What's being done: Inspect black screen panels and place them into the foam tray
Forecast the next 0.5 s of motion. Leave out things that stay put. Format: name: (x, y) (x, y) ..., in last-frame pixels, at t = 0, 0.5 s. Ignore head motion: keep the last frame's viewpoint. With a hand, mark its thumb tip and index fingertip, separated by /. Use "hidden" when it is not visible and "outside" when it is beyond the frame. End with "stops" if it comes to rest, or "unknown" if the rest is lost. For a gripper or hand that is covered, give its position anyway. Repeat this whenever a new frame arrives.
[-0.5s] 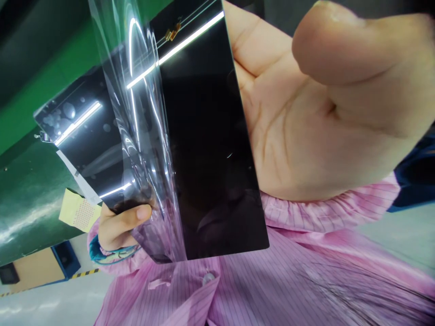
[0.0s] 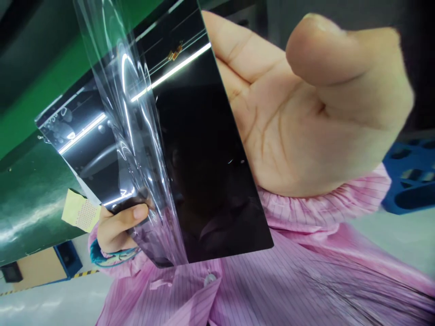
black screen panel with clear film: (163, 145) (114, 214)
left hand: (144, 203)/(139, 172) (102, 252)/(93, 214)

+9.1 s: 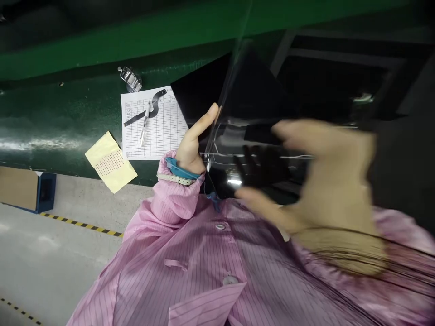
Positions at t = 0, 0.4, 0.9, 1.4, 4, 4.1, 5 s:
black screen panel with clear film: (238, 122) (240, 124) (237, 118) (239, 109) (389, 102) (371, 106) (350, 110)
black foam tray: (381, 104) (381, 104) (381, 104) (381, 104) outside outside outside
left hand: (214, 104)/(240, 109) (213, 102)/(237, 98) (219, 100)/(238, 104) (217, 98)/(264, 94) (262, 159)/(282, 144) (254, 153)/(271, 137) (236, 147)/(249, 138)
right hand: (223, 200)/(251, 142) (242, 175)/(240, 166) (232, 191)/(227, 182) (242, 191)/(229, 184) unknown

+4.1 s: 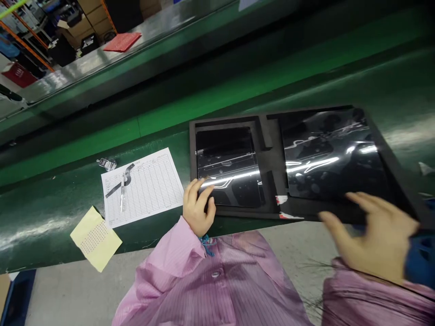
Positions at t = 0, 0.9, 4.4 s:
black screen panel with clear film: (228, 168) (223, 170) (124, 117)
black foam tray: (284, 165) (275, 167) (148, 111)
left hand: (209, 197)/(213, 184) (196, 195)/(202, 186) unknown
right hand: (308, 217)/(326, 192) (282, 211)/(293, 190) (321, 151)/(353, 146)

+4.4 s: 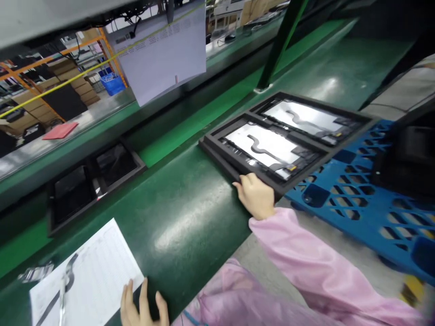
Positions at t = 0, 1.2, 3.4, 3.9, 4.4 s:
black foam tray: (285, 139) (229, 198) stops
silver-backed screen panel with flex cable: (265, 150) (207, 219) (207, 219) (193, 221) (203, 174)
right hand: (229, 186)/(242, 178) (47, 296)/(40, 275) (215, 204)/(225, 188) unknown

